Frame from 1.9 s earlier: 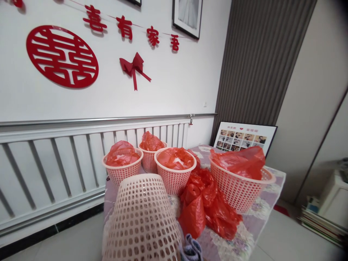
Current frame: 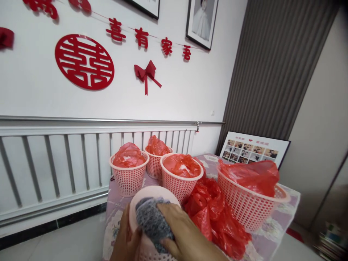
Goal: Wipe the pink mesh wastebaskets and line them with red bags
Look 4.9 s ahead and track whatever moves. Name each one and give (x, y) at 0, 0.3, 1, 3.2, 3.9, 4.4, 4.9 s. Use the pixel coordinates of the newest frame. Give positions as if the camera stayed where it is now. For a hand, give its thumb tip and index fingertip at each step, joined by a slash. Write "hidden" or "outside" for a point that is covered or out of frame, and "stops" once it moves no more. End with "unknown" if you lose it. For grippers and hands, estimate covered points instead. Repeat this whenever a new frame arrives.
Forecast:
empty pink mesh wastebasket: (152, 228) (153, 228) (157, 226) (153, 219) (156, 226) (157, 229) (151, 233)
grey-purple cleaning cloth: (153, 221) (135, 226) (154, 183) (154, 239) (172, 197) (177, 216) (181, 238)
right hand: (165, 242)/(156, 206) (143, 242)/(134, 212) (156, 186)/(153, 182) outside/(156, 234) (178, 201)/(175, 190) unknown

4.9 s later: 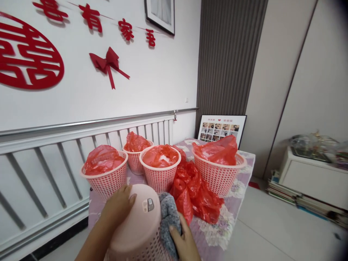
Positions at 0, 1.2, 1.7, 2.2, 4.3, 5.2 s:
empty pink mesh wastebasket: (139, 228) (136, 231) (121, 231) (123, 231) (125, 233) (122, 234)
grey-purple cleaning cloth: (169, 221) hidden (142, 240) (158, 246) (157, 248) (155, 231)
left hand: (133, 194)/(131, 186) (133, 194)/(131, 186) (126, 192)/(127, 183) (125, 192)/(127, 183) (121, 190)/(120, 184) (124, 192)/(125, 183)

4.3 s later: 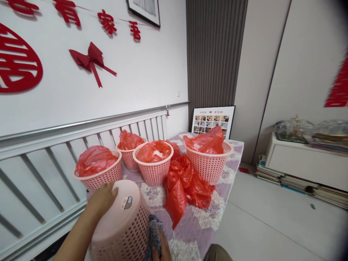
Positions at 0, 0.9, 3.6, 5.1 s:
grey-purple cleaning cloth: (153, 236) (151, 221) (155, 253) (155, 238)
right hand: (153, 243)/(153, 227) (151, 218)/(150, 209) (162, 259)/(155, 245) (156, 242)/(153, 223)

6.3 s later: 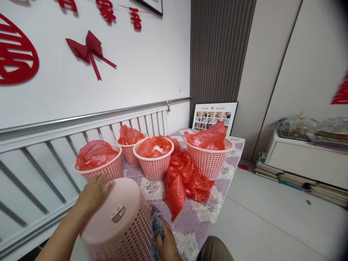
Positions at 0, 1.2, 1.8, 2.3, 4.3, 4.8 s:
grey-purple cleaning cloth: (156, 231) hidden (134, 214) (153, 229) (127, 233) (140, 228)
left hand: (112, 180)/(107, 173) (119, 185)/(118, 177) stops

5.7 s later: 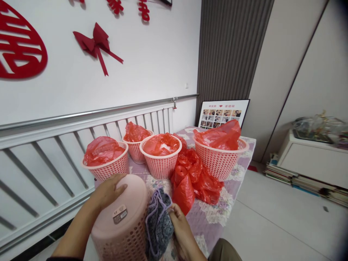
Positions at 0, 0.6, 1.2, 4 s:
grey-purple cleaning cloth: (159, 223) (152, 214) (150, 216) (161, 231)
right hand: (167, 206)/(165, 207) (145, 236)/(158, 197) (147, 237)/(149, 205) (159, 231)/(155, 209)

